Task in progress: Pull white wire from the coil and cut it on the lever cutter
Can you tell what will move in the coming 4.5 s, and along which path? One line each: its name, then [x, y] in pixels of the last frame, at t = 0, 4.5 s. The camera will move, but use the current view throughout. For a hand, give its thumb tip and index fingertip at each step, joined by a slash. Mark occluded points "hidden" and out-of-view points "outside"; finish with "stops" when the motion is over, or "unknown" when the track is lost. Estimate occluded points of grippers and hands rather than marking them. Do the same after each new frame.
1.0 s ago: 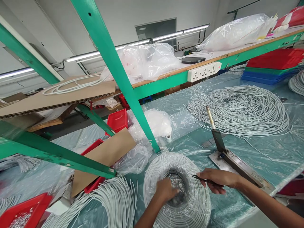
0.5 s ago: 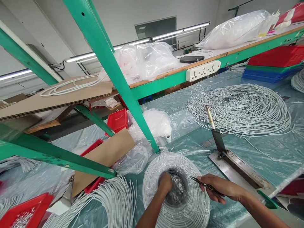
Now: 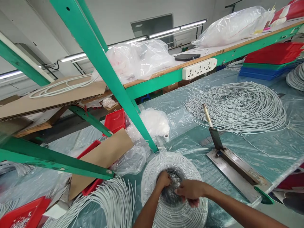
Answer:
left hand: [169, 183]/[173, 183] [169, 172]/[169, 171]
right hand: [177, 190]/[186, 202] [188, 176]/[193, 187]

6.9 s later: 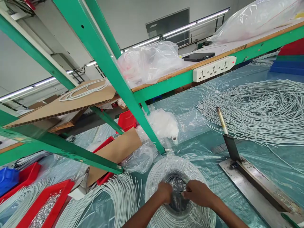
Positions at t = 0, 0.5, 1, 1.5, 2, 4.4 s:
small black snips: [185, 189] [183, 205] [177, 202] [173, 200] [172, 195] [199, 192]
right hand: [184, 192]/[191, 200] [178, 197]/[178, 213] [169, 198]/[172, 206] [168, 199]/[169, 203] [172, 189]/[173, 197] [193, 196]/[195, 188]

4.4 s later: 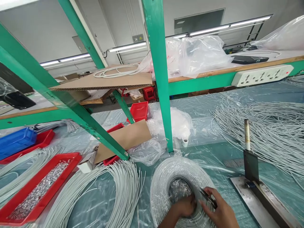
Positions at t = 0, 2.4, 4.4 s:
left hand: [198, 201]/[198, 200] [168, 205]/[169, 196] outside/[182, 227]
right hand: [201, 200]/[203, 193] [258, 102]/[245, 100] [202, 219]/[196, 216]

